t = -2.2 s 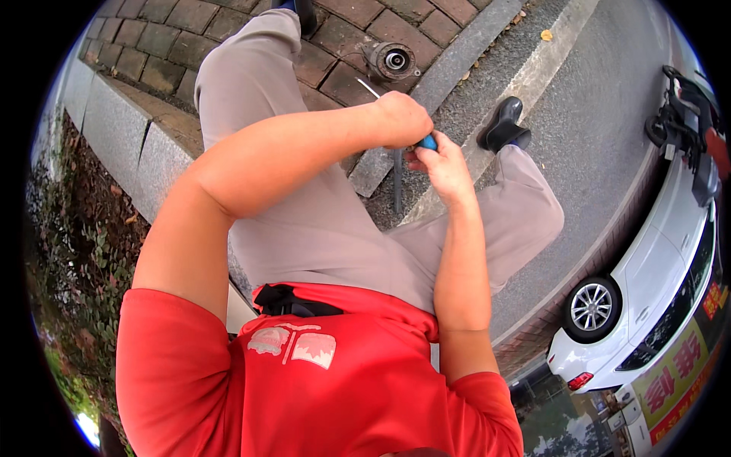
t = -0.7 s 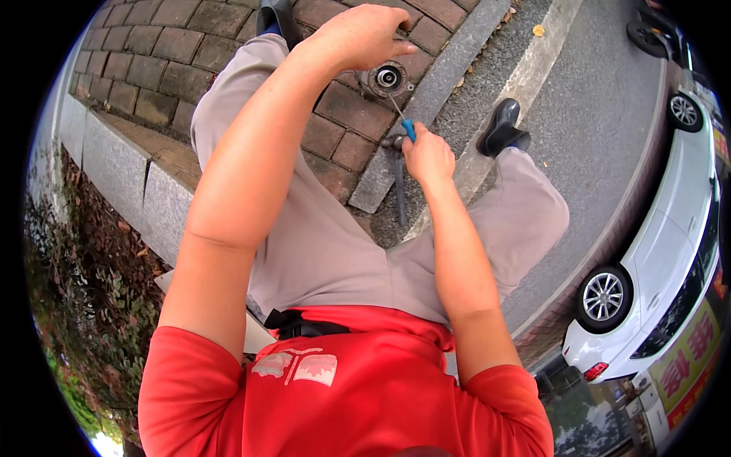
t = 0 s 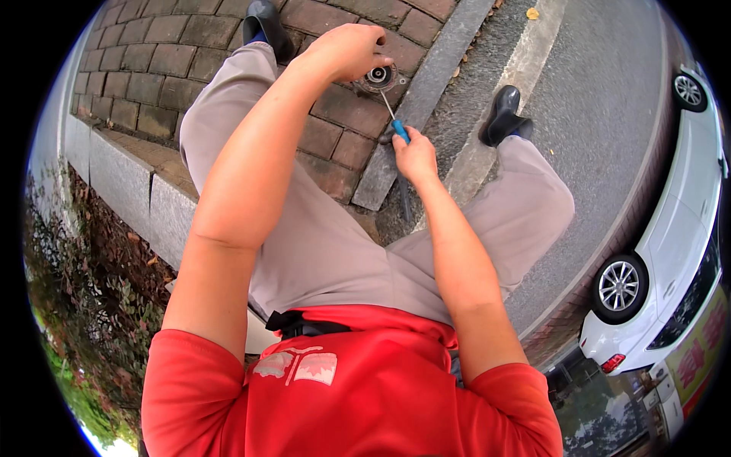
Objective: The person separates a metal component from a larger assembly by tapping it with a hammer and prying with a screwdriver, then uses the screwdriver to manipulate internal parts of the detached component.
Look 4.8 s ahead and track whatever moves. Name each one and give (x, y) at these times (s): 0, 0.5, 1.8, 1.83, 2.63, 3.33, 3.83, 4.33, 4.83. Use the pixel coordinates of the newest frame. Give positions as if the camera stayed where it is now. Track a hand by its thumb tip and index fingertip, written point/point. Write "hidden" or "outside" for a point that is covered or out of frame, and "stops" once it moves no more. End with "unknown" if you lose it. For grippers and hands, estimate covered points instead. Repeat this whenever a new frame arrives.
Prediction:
blue-handled screwdriver: (395, 121) (390, 131) (386, 127) (385, 127) (382, 126) (394, 116) (384, 104) (384, 97) (382, 89)
left hand: (387, 60)/(377, 41) (387, 61)/(379, 40) (389, 64)/(380, 41) (390, 64)/(381, 42) (357, 92)/(361, 60) (358, 92)/(374, 57) (362, 94)/(368, 53) (370, 95)/(366, 56) (373, 97)/(355, 64)
right hand: (396, 136)/(406, 127) (385, 147)/(397, 132) (382, 147)/(395, 143) (383, 147)/(395, 142) (377, 144)/(389, 141) (394, 128)/(399, 126) (379, 115)/(389, 116) (377, 111)/(384, 123) (382, 103)/(388, 105)

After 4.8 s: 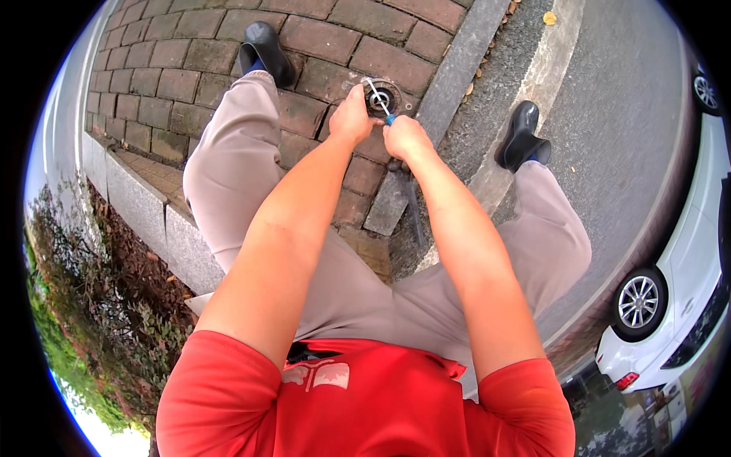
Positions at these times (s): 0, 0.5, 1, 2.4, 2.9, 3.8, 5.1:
blue-handled screwdriver: (388, 115) (394, 110) (379, 96) (395, 125) (389, 99) (407, 106) (401, 123)
round metal housing with bearing: (380, 101) (382, 100) (381, 99) (389, 106) (390, 95) (388, 95) (396, 106)
left hand: (379, 125)/(359, 88) (382, 122)/(364, 96) (379, 120)/(362, 99) (385, 128)/(387, 88) (389, 110)/(373, 81) (398, 112)/(378, 77) (392, 129)/(367, 95)
right hand: (388, 131)/(396, 132) (394, 130)/(405, 128) (383, 109)/(394, 93) (389, 108)/(384, 110) (385, 102)/(398, 100) (387, 94)/(397, 103) (391, 124)/(414, 105)

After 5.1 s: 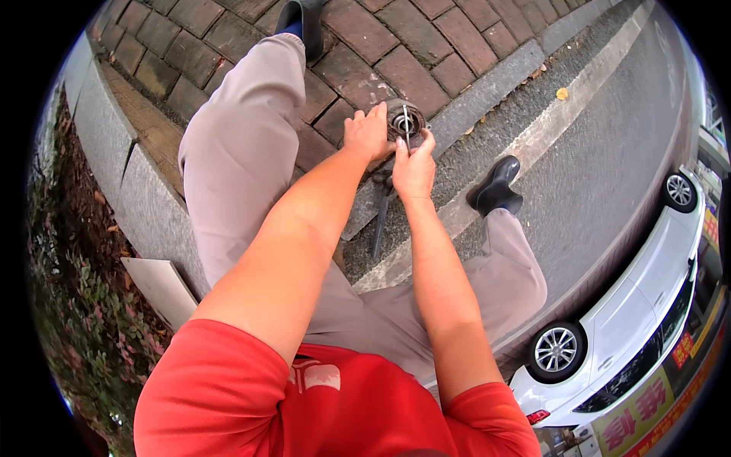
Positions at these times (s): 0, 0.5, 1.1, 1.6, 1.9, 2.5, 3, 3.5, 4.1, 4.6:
blue-handled screwdriver: (408, 142) (407, 139) (392, 142) (399, 153) (387, 143) (397, 145) (387, 139) (380, 140) (379, 140) (385, 140)
left hand: (392, 143)/(381, 101) (393, 148)/(373, 112) (389, 131)/(388, 125) (398, 123)/(390, 118) (399, 120)/(393, 113) (397, 126)/(381, 109) (388, 117)/(379, 101) (382, 113)/(380, 109) (382, 113)/(377, 112) (375, 102)/(376, 100)
right hand: (399, 140)/(425, 130) (400, 141)/(406, 149) (385, 147)/(394, 152) (378, 134)/(387, 142) (381, 138)/(387, 142) (383, 130)/(388, 142) (382, 140)/(391, 151) (378, 142)/(383, 152) (376, 142)/(377, 154) (384, 142)/(385, 148)

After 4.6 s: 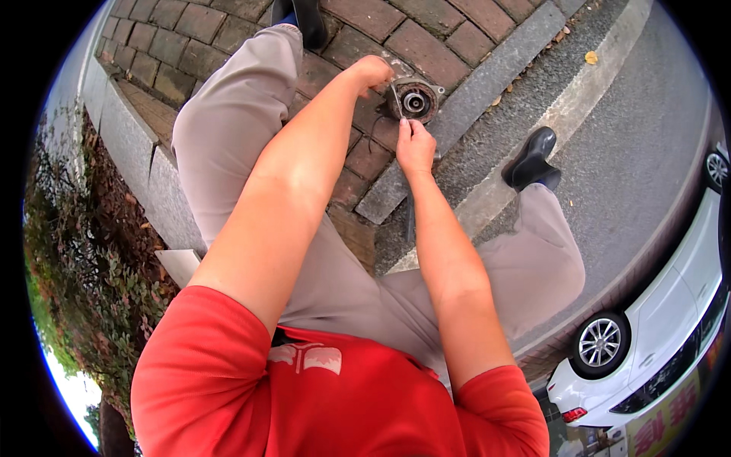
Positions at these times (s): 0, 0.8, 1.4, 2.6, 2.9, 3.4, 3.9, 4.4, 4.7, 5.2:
blue-handled screwdriver: (402, 117) (397, 105) (420, 121) (423, 104) (422, 110) (455, 122) (461, 119) (446, 120) (453, 110) (456, 101)
round metal housing with bearing: (415, 102) (418, 101) (418, 102) (419, 96) (425, 99) (431, 98) (432, 100) (427, 97) (421, 96) (429, 98)
left hand: (389, 79)/(391, 78) (409, 114)/(385, 89) (418, 126)/(384, 88) (418, 120)/(393, 76) (414, 122)/(411, 73) (418, 111)/(411, 75) (434, 86)/(430, 78) (427, 95)/(422, 88) (416, 91)/(419, 86) (432, 90)/(422, 81)
right hand: (401, 118)/(405, 125) (401, 104)/(409, 115) (414, 109)/(412, 131) (420, 113)/(427, 104) (417, 117)/(431, 113) (443, 101)/(441, 111) (455, 121)/(458, 125) (442, 130)/(448, 124) (463, 128)/(457, 126) (468, 121)/(464, 120)

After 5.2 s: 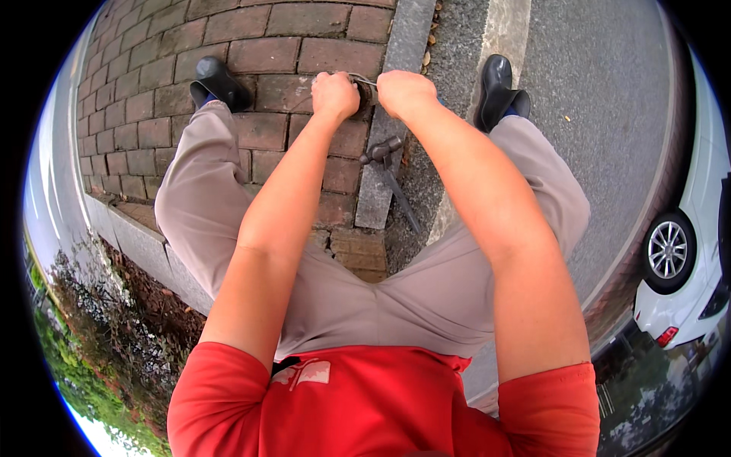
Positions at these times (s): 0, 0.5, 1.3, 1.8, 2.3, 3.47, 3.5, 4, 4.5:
blue-handled screwdriver: (375, 85) (384, 96) (367, 130) (399, 133) (390, 126) (375, 108) (376, 109) (365, 108) (374, 91)
round metal housing with bearing: (358, 95) (358, 95) (354, 103) (355, 114) (353, 108) (351, 106) (351, 106) (357, 106) (358, 106)
left hand: (354, 87)/(344, 83) (353, 85)/(345, 86) (353, 97)/(346, 93) (352, 114)/(355, 107) (347, 113)/(337, 106) (357, 128)/(347, 117) (353, 125)/(341, 116) (340, 105)/(340, 113) (326, 98)/(327, 104)
right hand: (395, 96)/(395, 96) (387, 100)/(387, 99) (363, 126)/(363, 119) (400, 144)/(397, 137) (387, 133)/(394, 131) (365, 116)/(383, 114) (365, 115)/(384, 113) (355, 114)/(377, 113) (368, 101)/(370, 88)

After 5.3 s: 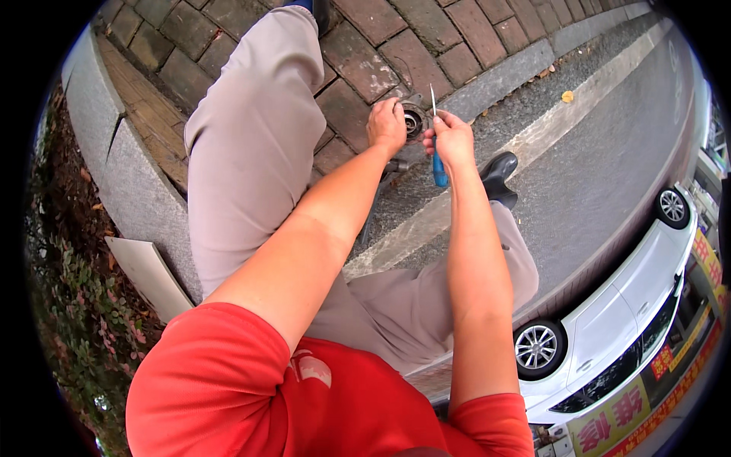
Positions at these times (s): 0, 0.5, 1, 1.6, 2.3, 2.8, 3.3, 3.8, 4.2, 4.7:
blue-handled screwdriver: (436, 137) (432, 124) (436, 149) (455, 142) (447, 139) (426, 144) (438, 146) (446, 155) (444, 159) (418, 137)
round metal housing with bearing: (410, 121) (413, 120) (414, 127) (418, 123) (418, 121) (404, 110) (413, 105) (406, 114) stops
left hand: (399, 103)/(397, 99) (403, 99)/(400, 98) (405, 105)/(403, 104) (411, 99)/(408, 99) (415, 100)/(409, 103) (408, 133)/(393, 90) (401, 119)/(421, 84) (399, 136)/(416, 93) stops
right hand: (434, 115)/(428, 111) (429, 119)/(426, 118) (435, 125)/(428, 123) (450, 114)/(442, 119) (440, 113)/(435, 124) (424, 114)/(419, 116) (437, 121)/(429, 119) (444, 157)/(445, 159) (444, 164)/(447, 163) (418, 142)/(419, 143)

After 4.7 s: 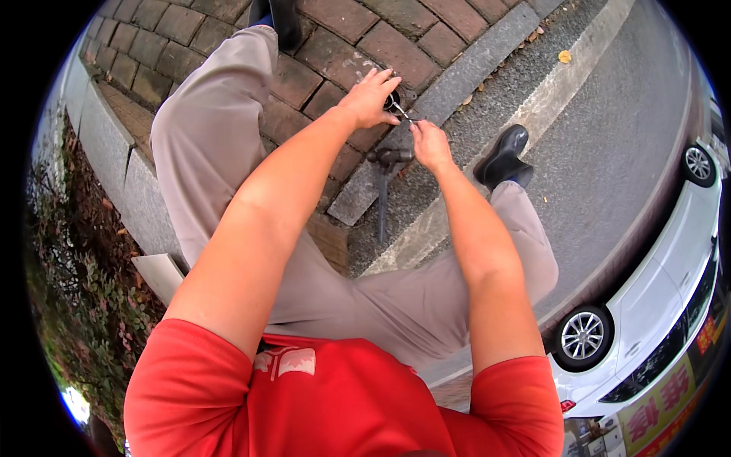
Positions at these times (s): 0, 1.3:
blue-handled screwdriver: (411, 121) (396, 116)
left hand: (391, 120)/(398, 76) (408, 111)/(396, 79)
right hand: (412, 125)/(414, 127) (393, 110)/(393, 127)

